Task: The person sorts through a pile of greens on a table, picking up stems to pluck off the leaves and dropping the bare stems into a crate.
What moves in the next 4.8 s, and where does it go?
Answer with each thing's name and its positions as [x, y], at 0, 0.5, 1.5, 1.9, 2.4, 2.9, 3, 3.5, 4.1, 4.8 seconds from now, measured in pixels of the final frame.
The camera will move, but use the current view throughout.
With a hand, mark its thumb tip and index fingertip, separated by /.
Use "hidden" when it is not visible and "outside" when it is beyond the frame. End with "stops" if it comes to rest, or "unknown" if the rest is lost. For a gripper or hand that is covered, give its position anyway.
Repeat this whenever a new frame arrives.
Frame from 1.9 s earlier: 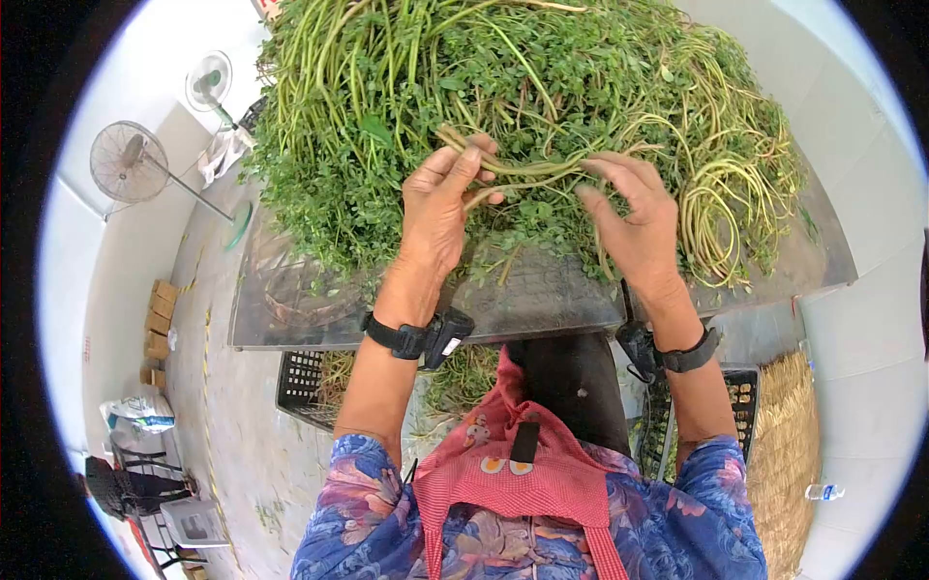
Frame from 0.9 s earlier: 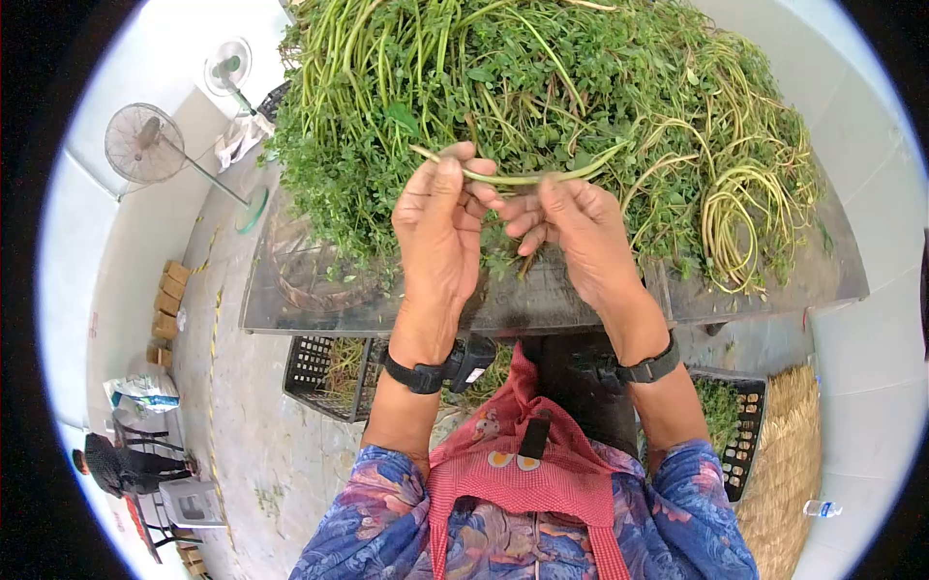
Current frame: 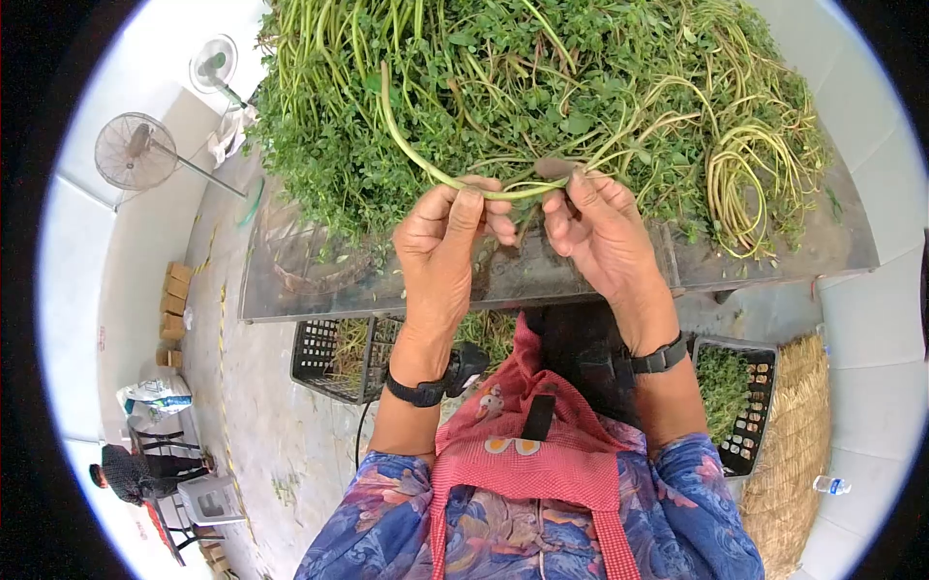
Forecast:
bunch of green stems: [472, 190] [453, 186] [455, 194] [462, 197] [422, 170] [451, 212] [453, 212] [452, 199] [472, 244] [469, 287]
left hand: [467, 189]/[487, 178] [471, 193]/[485, 182] [422, 191]/[447, 177] [472, 201]/[494, 191] [333, 186]/[359, 174] [369, 185]/[399, 179] [371, 184]/[401, 178] [381, 182]/[414, 175] [379, 185]/[408, 155] [359, 206]/[392, 191]
right hand: [581, 173]/[551, 182] [538, 203]/[538, 172] [571, 196]/[560, 179] [558, 207]/[552, 211] [679, 240]/[680, 292] [621, 237]/[585, 227] [588, 259]/[559, 246] [568, 293]/[551, 287] [577, 303]/[575, 327] [661, 337]/[639, 357]

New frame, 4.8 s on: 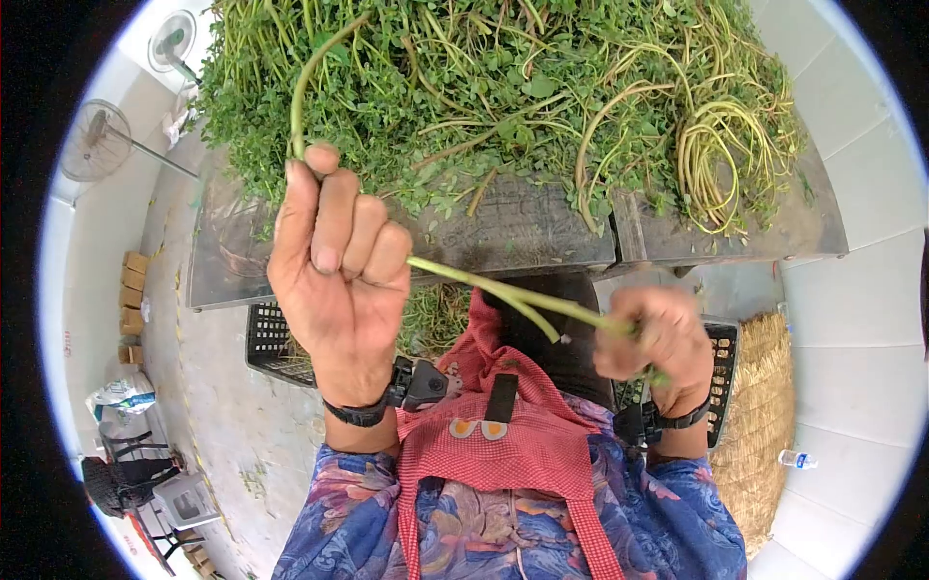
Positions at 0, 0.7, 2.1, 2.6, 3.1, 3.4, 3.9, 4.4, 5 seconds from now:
bunch of green stems: [414, 262] [320, 238] [461, 47] [481, 65] [483, 80] [526, 106] [497, 102] [503, 113] [468, 102]
curved brownish stem: [588, 133] [588, 133] [515, 65] [540, 91] [533, 113] [555, 164] [529, 141] [530, 149] [505, 108]
left hand: [288, 171]/[323, 151] [284, 170]/[301, 222] [516, 29]/[515, 31] [531, 37]/[535, 36] [502, 37]/[524, 44] [549, 60]/[560, 70] [497, 48]/[513, 63] [495, 53]/[513, 64] [423, 52]/[450, 61]
right hand: [638, 319]/[611, 339] [646, 145]/[646, 138] [587, 69]/[575, 61] [556, 63]/[544, 73] [614, 68]/[595, 79] [586, 81]/[571, 97] [626, 101]/[611, 118] [567, 161]/[559, 169] [619, 174]/[594, 174]

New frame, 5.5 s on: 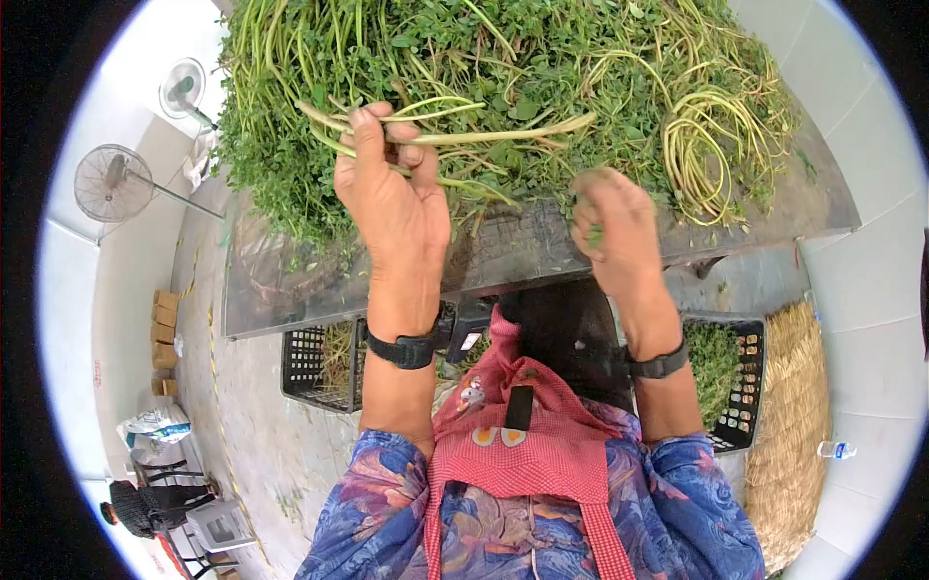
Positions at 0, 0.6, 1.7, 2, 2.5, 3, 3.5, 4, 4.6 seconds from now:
bunch of green stems: [421, 141] [411, 150] [345, 292] [353, 252] [396, 195] [396, 192] [336, 192] [355, 195] [366, 193]
curved brownish stem: [464, 138] [455, 148] [392, 315] hidden hidden hidden hidden hidden hidden
long branched leafy stem: hidden hidden [486, 154] [477, 140] [442, 146] [442, 153] [407, 145] [435, 149] [421, 166]
left hand: [357, 114]/[383, 113] [346, 123]/[367, 116] [288, 204]/[300, 256] [318, 199]/[342, 227] [410, 138]/[417, 132] [405, 145]/[414, 143] [315, 156]/[333, 151] [339, 163]/[361, 157] [354, 156]/[374, 154]
right hand: [593, 177]/[583, 189] [623, 173]/[602, 154] [534, 121]/[532, 112] [528, 124]/[530, 108] [496, 143]/[494, 142] [503, 115]/[511, 118] [585, 100]/[579, 124] [536, 145]/[544, 139] [499, 179]/[493, 160]

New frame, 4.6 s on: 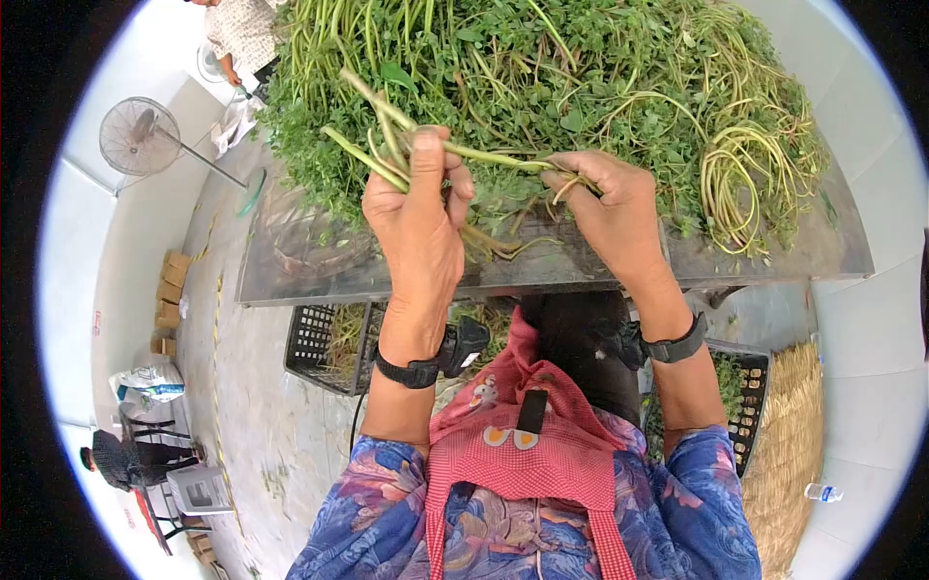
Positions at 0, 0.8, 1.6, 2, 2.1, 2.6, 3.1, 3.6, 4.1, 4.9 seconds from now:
bunch of green stems: [428, 174] [426, 168] [458, 161] [422, 169] [422, 168] [459, 168] [431, 173] [439, 182] [470, 194] [479, 213]
long branched leafy stem: [486, 157] [473, 155] [475, 135] [445, 140] [444, 142] [477, 143] [447, 152] [453, 167] [481, 180] [464, 155]
left hand: [427, 135]/[443, 137] [437, 135]/[462, 138] [460, 122]/[488, 128] [384, 124]/[416, 121] [383, 126]/[417, 123] [443, 125]/[477, 128] [397, 129]/[430, 121] [407, 139]/[440, 130] [441, 149]/[482, 143] [468, 168]/[509, 173]
right hand: [556, 182]/[552, 163] [680, 105]/[657, 117] [583, 152]/[592, 136] [618, 253]/[620, 234] [620, 239]/[625, 227] [571, 178]/[571, 159] [726, 192]/[725, 181] [784, 360]/[794, 344] [597, 236]/[589, 209] [640, 174]/[624, 170]

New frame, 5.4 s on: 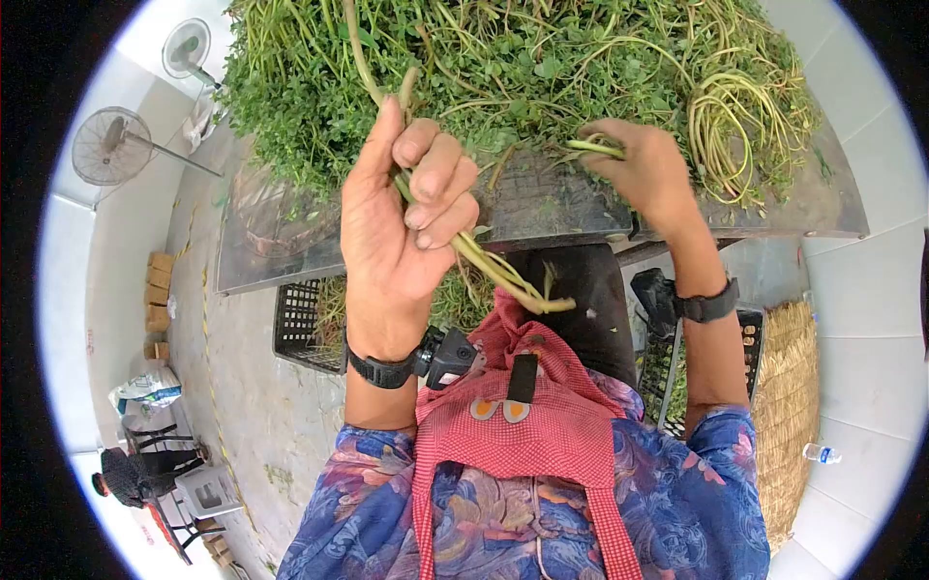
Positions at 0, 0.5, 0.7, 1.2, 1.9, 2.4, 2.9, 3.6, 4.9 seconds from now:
bunch of green stems: [414, 196] [399, 187] [407, 188] [359, 195] [333, 211] [361, 177] [412, 156] [421, 160] [368, 160]
long branched leafy stem: [370, 84] [350, 100] [351, 102] [293, 126] hidden hidden hidden hidden hidden
short leafy sprig: [602, 148] [674, 178] [677, 197] [590, 294] [572, 212] [536, 97] [542, 114] [529, 116] [633, 160]
thin curved stem: hidden hidden hidden hidden hidden [478, 110] [486, 117] [493, 139] [438, 112]
left hand: [381, 105]/[400, 156] [376, 119]/[393, 161] [386, 121]/[402, 164] [329, 132]/[351, 173] [291, 147]/[316, 205] [358, 134]/[404, 147] [435, 115]/[453, 120] [452, 122]/[472, 118] [351, 103]/[375, 98]
right hand: [588, 160]/[594, 129] [651, 128]/[652, 129] [668, 144]/[662, 146] [546, 316]/[539, 315] [532, 214]/[539, 207] [519, 106]/[530, 94] [516, 120]/[519, 108] [495, 108]/[500, 110] [644, 102]/[626, 105]

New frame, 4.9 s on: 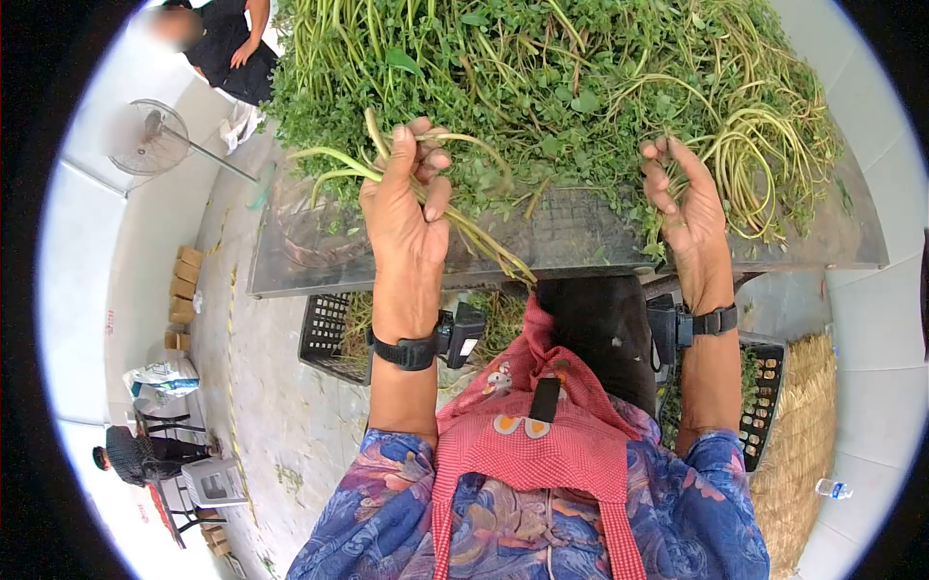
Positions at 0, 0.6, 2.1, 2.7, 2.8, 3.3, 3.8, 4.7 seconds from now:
bunch of green stems: [414, 186] [417, 183] [379, 240] [446, 191] [468, 183] [439, 182] [480, 190] [490, 189]
short leafy sprig: [660, 196] [601, 202] [572, 181] [590, 161] [581, 160] [595, 158] [564, 180] [589, 172]
thin curved stem: [479, 142] [485, 138] [440, 249] hidden hidden hidden hidden hidden
left hand: [400, 131]/[422, 127] [397, 120]/[421, 115] [339, 181]/[369, 196] [476, 152]/[479, 165] [508, 151]/[507, 152] [466, 136]/[482, 148] [516, 177]/[513, 182] [537, 178]/[531, 172]
right hand: [672, 140]/[655, 143] [552, 192]/[553, 176] [559, 186]/[552, 169] [549, 158]/[548, 161] [544, 166]/[544, 164] [560, 156]/[555, 144] [559, 191]/[559, 171] [554, 156]/[552, 157]

